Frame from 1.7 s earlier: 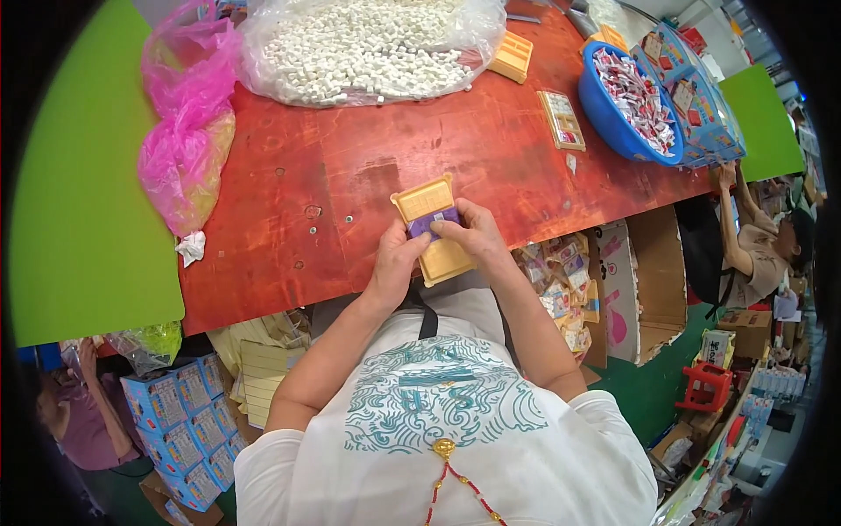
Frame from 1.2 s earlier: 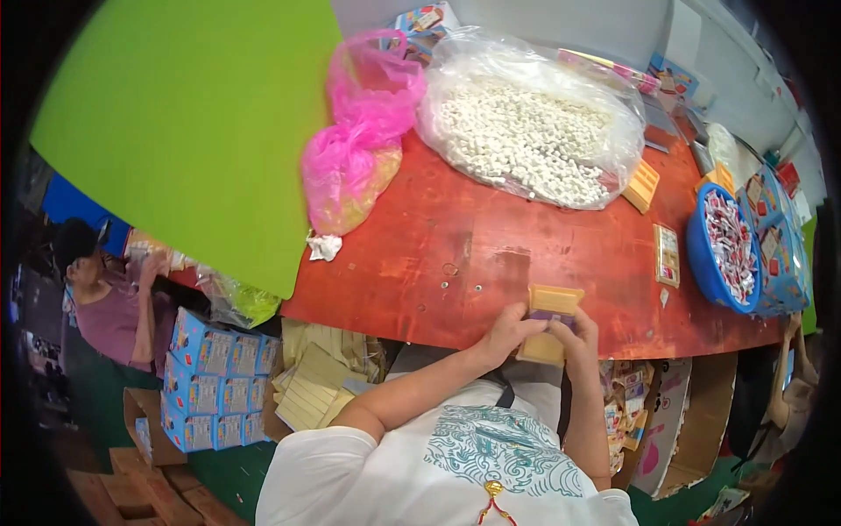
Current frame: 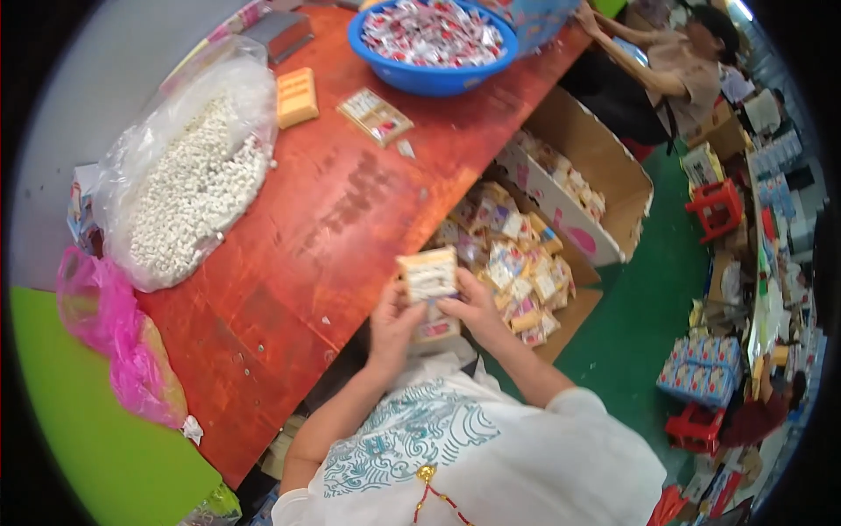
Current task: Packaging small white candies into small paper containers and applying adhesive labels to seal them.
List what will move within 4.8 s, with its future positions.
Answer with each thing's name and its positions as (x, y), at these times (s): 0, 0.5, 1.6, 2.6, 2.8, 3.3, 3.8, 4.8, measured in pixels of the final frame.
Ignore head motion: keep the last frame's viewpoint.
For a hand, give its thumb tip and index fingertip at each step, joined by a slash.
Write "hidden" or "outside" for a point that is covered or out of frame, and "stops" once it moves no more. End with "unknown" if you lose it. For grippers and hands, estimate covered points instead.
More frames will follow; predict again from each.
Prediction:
candy tray with purple label: (431, 297) (532, 232) hidden hidden hidden hidden hidden hidden
orange tray of white candies: (376, 116) (376, 116) (298, 238) (271, 237) stops
multicolored label sheet: (217, 37) (217, 37) (217, 37) (217, 37) (222, 49) (189, 30) (129, 54) (206, 401)
left hand: (421, 304)/(419, 284) (398, 256)/(398, 232) (338, 243)/(308, 214) (300, 236)/(276, 213) (294, 233)/(271, 211) (301, 235)/(285, 218) (277, 236)/(248, 219) (197, 438)/(179, 420)
right hand: (441, 300)/(436, 274) (524, 235)/(536, 219) (334, 259)/(316, 222) (207, 45)/(200, 39) (215, 65)/(215, 61) (206, 24)/(206, 22) (145, 4)/(141, 10) (171, 346)/(183, 343)

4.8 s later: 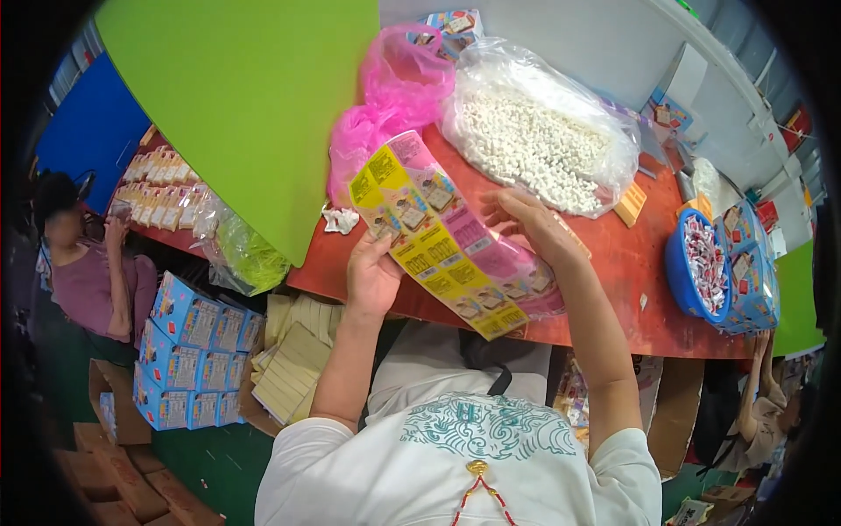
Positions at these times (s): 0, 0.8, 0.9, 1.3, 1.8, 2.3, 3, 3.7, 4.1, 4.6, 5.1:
multicolored label sheet: (449, 239) (416, 298) (405, 295) (396, 300) (406, 283) (443, 300) (456, 305) (469, 302) (493, 305) (510, 303) (470, 267)
left hand: (386, 235)/(393, 209) (327, 318)/(337, 285) (321, 312)/(332, 287) (343, 348)/(351, 322) (324, 347)/(318, 322) (349, 327)/(342, 292) (361, 334)/(365, 314) (439, 310)/(447, 276) (450, 303)/(457, 290) (440, 301)/(456, 283) (374, 243)/(380, 230)
right hand: (501, 195)/(484, 201) (514, 325)/(519, 304) (496, 302)/(503, 279) (442, 267)/(451, 242) (473, 237)/(474, 237) (542, 259)/(534, 246) (563, 268)/(561, 261) (564, 284)/(562, 279) (581, 301)/(579, 293) (608, 312)/(609, 298) (543, 331)/(536, 318)

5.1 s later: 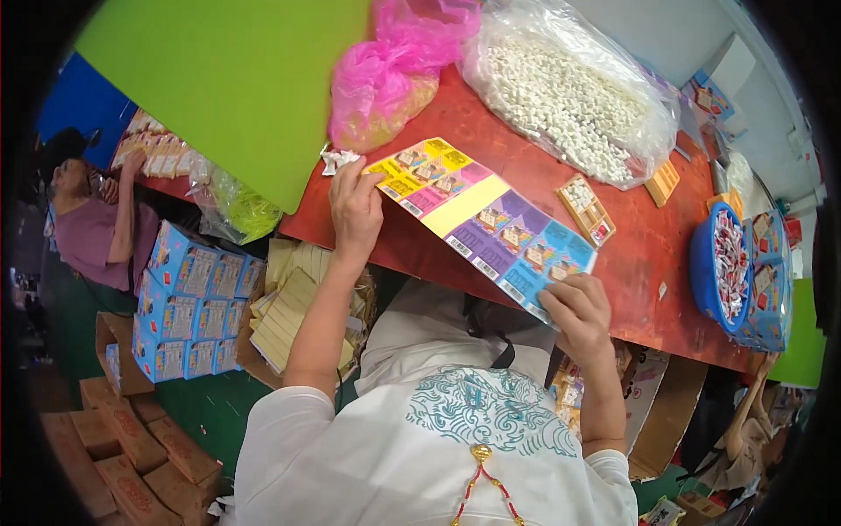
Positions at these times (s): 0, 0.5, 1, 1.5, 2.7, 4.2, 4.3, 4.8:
multicolored label sheet: (478, 226) (467, 236) (472, 237) (485, 237) (504, 249) (506, 250) (505, 250) (477, 246)
yellow adhesive label strip: (401, 158) (409, 166) (437, 148) (429, 167) (430, 216) (427, 221) (426, 222) (584, 133)
left hand: (373, 189)/(380, 176) (420, 252)/(428, 250) (431, 247)/(439, 247) (447, 261)/(457, 260) (397, 252)/(409, 260) (405, 267)/(416, 273) (400, 265)/(411, 271) (360, 235)/(372, 237)
right hand: (553, 311)/(547, 297) (534, 322)/(529, 304) (498, 338)/(490, 304) (448, 251)/(454, 237) (449, 286)/(435, 264) (423, 268)/(424, 265) (427, 262)/(427, 259) (624, 178)/(612, 161)

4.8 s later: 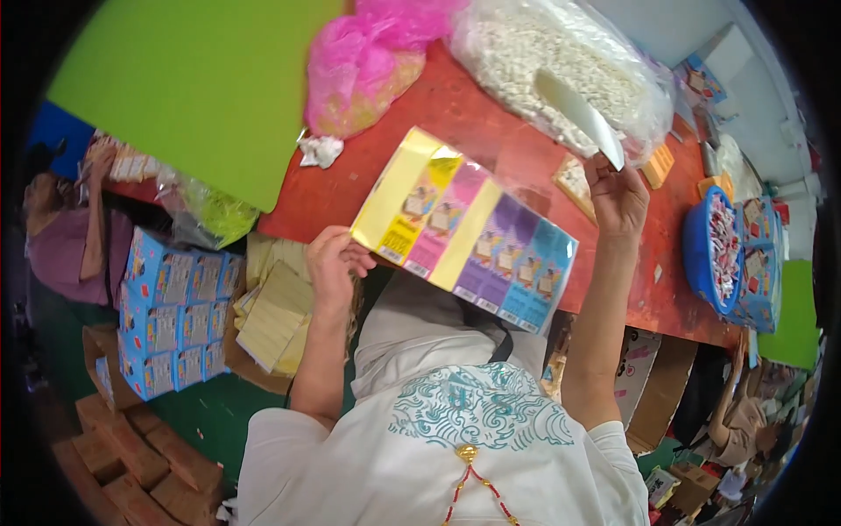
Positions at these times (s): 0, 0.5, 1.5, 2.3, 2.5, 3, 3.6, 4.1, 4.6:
orange tray of white candies: (577, 187) (577, 187) (580, 195) (611, 270) (610, 272) (609, 274) (617, 278) (616, 276) (610, 272)
yellow adhesive label strip: (582, 116) (602, 246) (509, 236) (539, 264) (540, 265) (575, 271) (575, 312) (637, 310) (619, 294)
left hand: (342, 233)/(355, 234) (513, 275)/(525, 214) (507, 233)/(518, 230) (534, 258)/(545, 255) (538, 260)/(547, 258) (576, 263)/(582, 264) (577, 303)/(581, 303) (592, 291)/(609, 275) (592, 307)/(592, 307)
right hand: (624, 165)/(611, 146) (631, 250)/(619, 242) (565, 206)/(579, 181) (585, 268)/(603, 240) (579, 277)/(595, 249) (580, 278)/(595, 251) (587, 300)/(591, 291) (648, 305)/(649, 295) (637, 286)/(636, 280)

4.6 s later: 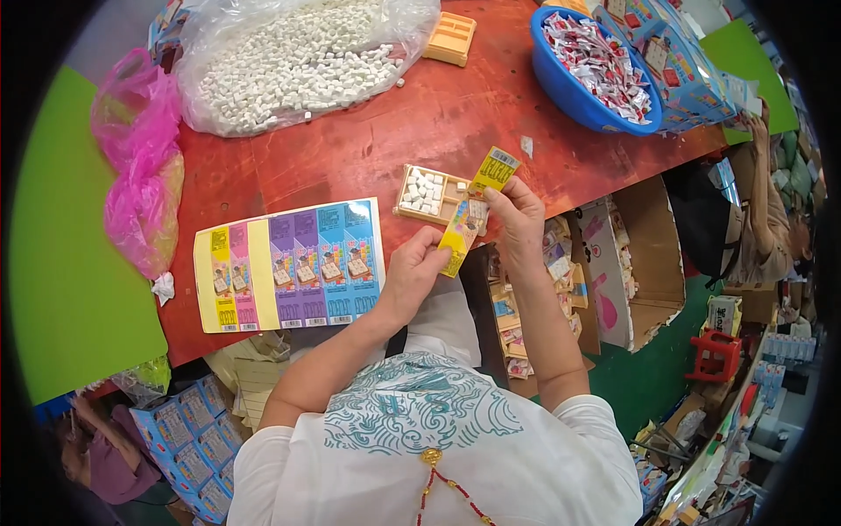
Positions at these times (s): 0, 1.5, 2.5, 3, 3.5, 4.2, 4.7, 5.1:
orange tray of white candies: (442, 199) (440, 194) (452, 215) (481, 203) (465, 215) (428, 222) (428, 243) (431, 265)
yellow adhesive label strip: (473, 213) (455, 193) (472, 204) (488, 215) (476, 228) (447, 246) (443, 265) (441, 282)
left hand: (447, 249)/(454, 246) (440, 233)/(433, 226) (452, 268)/(459, 223) (453, 260)/(450, 243) (450, 230)/(465, 224) (417, 245)/(434, 221) (414, 267)/(431, 240) (420, 280)/(435, 258)
right hand: (490, 189)/(485, 182) (459, 180)/(471, 171) (472, 203)/(469, 200) (499, 213)/(498, 207) (488, 229)/(483, 218) (502, 236)/(497, 232) (498, 219)/(491, 202) (455, 235)/(453, 220)

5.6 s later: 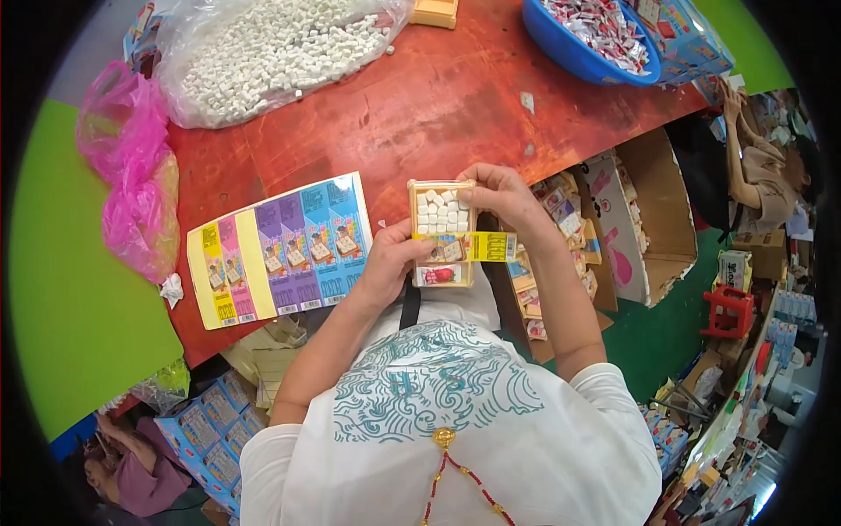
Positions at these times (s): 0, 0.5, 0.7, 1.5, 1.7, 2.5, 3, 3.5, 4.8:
orange tray of white candies: (442, 234) (430, 222) (433, 237) (418, 293) (412, 282) (406, 231) (402, 234) (403, 236) (410, 237)
yellow adhesive label strip: (453, 247) (448, 238) (477, 250) (449, 282) (434, 274) (414, 242) (403, 245) (406, 245) (414, 245)
left hand: (432, 245)/(445, 221) (421, 239)/(432, 213) (424, 257)/(437, 234) (446, 290)/(434, 268) (436, 263)/(420, 235) (421, 263)/(423, 221) (409, 255)/(416, 224) (403, 250)/(407, 223) (414, 256)/(414, 222)
right hand: (461, 196)/(456, 189) (502, 226)/(495, 218) (502, 229)/(500, 227) (447, 275)/(448, 271) (438, 274)/(440, 269) (428, 242)/(430, 237) (422, 245)/(423, 234) (423, 248)/(435, 214) (420, 238)/(418, 234)

